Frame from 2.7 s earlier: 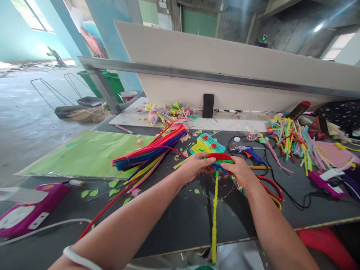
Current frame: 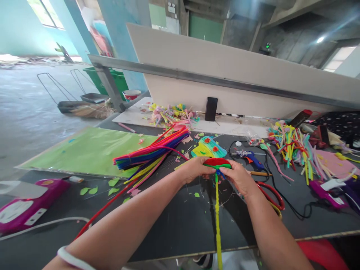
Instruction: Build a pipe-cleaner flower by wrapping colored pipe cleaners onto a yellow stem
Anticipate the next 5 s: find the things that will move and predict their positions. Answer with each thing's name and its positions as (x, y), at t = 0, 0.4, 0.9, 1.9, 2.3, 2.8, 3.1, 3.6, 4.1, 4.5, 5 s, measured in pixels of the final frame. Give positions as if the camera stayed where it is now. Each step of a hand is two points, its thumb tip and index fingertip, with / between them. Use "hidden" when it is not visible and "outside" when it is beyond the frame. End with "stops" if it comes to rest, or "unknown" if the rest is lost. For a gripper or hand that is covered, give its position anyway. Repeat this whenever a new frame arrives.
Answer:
red, green and blue pipe-cleaner flower with yellow stem: (217, 167) (221, 164) (220, 160) (215, 163) (220, 162) (223, 164) (223, 166) (238, 159) (289, 186) (283, 181) (278, 177)
left hand: (217, 171)/(218, 166) (219, 173)/(218, 166) (215, 163)/(215, 165) (213, 164)/(213, 165) (214, 163)/(214, 164) (214, 158)/(216, 153) (220, 167)/(220, 164) (204, 148)/(221, 158) (204, 148)/(221, 156) (207, 151)/(222, 159) (224, 184)/(224, 188)
right hand: (220, 168)/(217, 162) (222, 166)/(223, 161) (224, 163)/(225, 153) (218, 167)/(219, 173) (227, 164)/(226, 157) (229, 167)/(224, 162) (229, 168)/(224, 162) (244, 160)/(241, 164) (263, 157)/(266, 170) (257, 155)/(261, 168) (255, 154)/(256, 165)

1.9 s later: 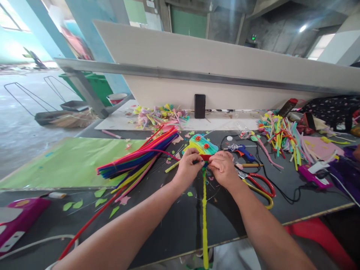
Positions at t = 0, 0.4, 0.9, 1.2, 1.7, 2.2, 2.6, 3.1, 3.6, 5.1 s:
red, green and blue pipe-cleaner flower with yellow stem: (205, 161) (209, 160) (212, 161) (212, 163) (226, 155) (274, 175) (269, 171) (264, 168) (265, 166) (262, 164)
teal and yellow pipe-cleaner fan: (200, 145) (200, 145) (200, 145) (200, 145) (200, 145) (200, 145) (200, 145) (200, 145) (199, 147) (192, 132)
left hand: (203, 163)/(203, 164) (204, 162)/(203, 162) (202, 157)/(204, 151) (208, 165)/(209, 162) (190, 148)/(209, 155) (191, 148)/(209, 153) (195, 151)/(211, 156) (213, 181)/(215, 185) (190, 160)/(192, 153) (178, 151)/(180, 153)
right hand: (208, 165)/(210, 171) (216, 161)/(214, 154) (218, 163)/(213, 159) (218, 165)/(213, 159) (232, 155)/(229, 159) (249, 150)/(252, 163) (245, 149)/(248, 161) (242, 148)/(244, 158) (243, 148)/(244, 157) (241, 147)/(242, 156)

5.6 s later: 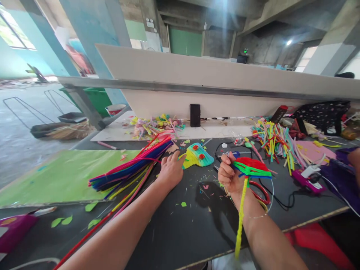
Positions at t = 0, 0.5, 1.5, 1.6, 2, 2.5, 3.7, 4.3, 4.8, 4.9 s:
red, green and blue pipe-cleaner flower with yellow stem: (250, 171) (206, 161) (201, 168) (201, 169) (200, 168) (202, 168) (200, 166) (198, 168) (216, 158) (231, 156)
left hand: (179, 167)/(186, 156) (194, 160)/(203, 166) (202, 175)/(204, 172) (202, 175)/(204, 172) (202, 175)/(203, 170) (201, 174)/(203, 172) (194, 163)/(199, 169) (198, 171)/(201, 169) (186, 160)/(203, 168) (186, 161)/(204, 168)
right hand: (230, 153)/(230, 164) (218, 156)/(220, 164) (208, 166)/(210, 165) (208, 166)/(209, 165) (205, 173)/(206, 161) (207, 173)/(208, 160) (204, 169)/(204, 164) (202, 170)/(202, 166) (218, 163)/(218, 164) (226, 162)/(226, 165)

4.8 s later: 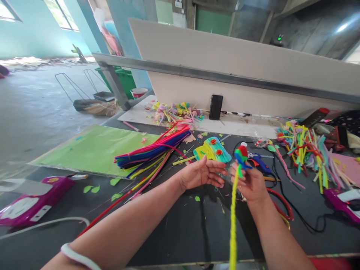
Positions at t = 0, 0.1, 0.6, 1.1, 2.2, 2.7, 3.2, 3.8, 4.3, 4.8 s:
red, green and blue pipe-cleaner flower with yellow stem: (241, 160) (260, 161) (260, 163) (224, 160) (218, 164) (218, 165) (219, 164) (217, 168) (218, 168) (216, 171)
scissors with red and yellow handles: (277, 203) (277, 203) (277, 203) (277, 203) (277, 203) (277, 203) (277, 203) (277, 203) (277, 203) (264, 200)
left hand: (207, 155)/(225, 167) (208, 157)/(226, 167) (209, 158)/(225, 166) (209, 156)/(220, 164) (215, 162)/(219, 166) (219, 169)/(222, 166) (218, 169)/(222, 167) (219, 171)/(222, 167) (214, 160)/(221, 166) (218, 175)/(217, 173)
right hand: (243, 166)/(242, 166) (254, 167)/(251, 169) (252, 166)/(251, 170) (233, 162)/(233, 164) (222, 170)/(222, 166) (223, 168)/(224, 169) (225, 167)/(225, 167) (222, 170)/(222, 167) (270, 194)/(270, 187) (282, 216)/(270, 191)

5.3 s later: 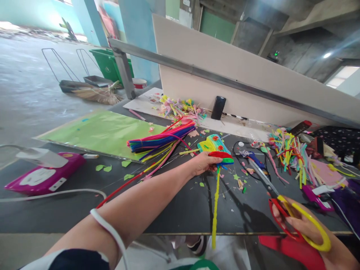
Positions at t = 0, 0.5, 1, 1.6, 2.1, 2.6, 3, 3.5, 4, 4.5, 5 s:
red, green and blue pipe-cleaner flower with yellow stem: (222, 160) (225, 167) (227, 173) (230, 180) (228, 179) (229, 179) (228, 179) (228, 179) (228, 178) (224, 159) (220, 154)
teal and yellow pipe-cleaner fan: (211, 145) (211, 145) (211, 145) (211, 145) (206, 144) (227, 131) (224, 136) (222, 138) stops
scissors with red and yellow handles: (278, 200) (265, 187) (264, 188) (254, 187) (261, 185) (268, 184) stops
left hand: (224, 160)/(224, 160) (226, 162)/(226, 167) (228, 167)/(228, 175) (228, 173)/(228, 182) (225, 172)/(226, 182) (226, 171)/(227, 181) (226, 171)/(229, 180) (226, 171)/(228, 181) (226, 171)/(227, 180) (222, 154)/(225, 161) (219, 152)/(221, 153)
right hand: (283, 215)/(271, 199) (266, 197)/(265, 184) (272, 198)/(264, 182) (250, 171)/(243, 162) (213, 151)/(205, 143) (229, 127)/(230, 129) (228, 132)/(228, 129) (225, 136)/(225, 132) (223, 136)/(223, 134) (232, 141)/(232, 138) (225, 153)/(223, 153)

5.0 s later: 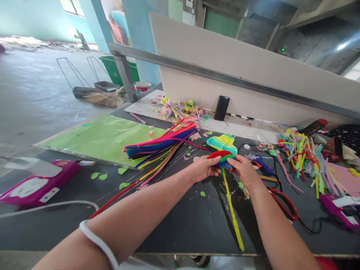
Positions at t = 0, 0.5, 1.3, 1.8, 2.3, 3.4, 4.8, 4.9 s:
red, green and blue pipe-cleaner flower with yellow stem: (223, 160) (224, 161) (224, 161) (225, 162) (226, 163) (224, 158) (232, 153) (231, 153)
left hand: (222, 159)/(225, 159) (226, 165)/(225, 163) (226, 168)/(226, 164) (226, 169)/(226, 164) (227, 171)/(227, 166) (225, 165)/(224, 161) (232, 166)/(231, 165) (230, 165)/(228, 169)
right hand: (228, 159)/(226, 159) (227, 161)/(227, 164) (230, 160)/(230, 164) (227, 169)/(224, 160) (228, 171)/(225, 160) (231, 164)/(229, 165) (234, 162)/(234, 166) (232, 163)/(232, 167)

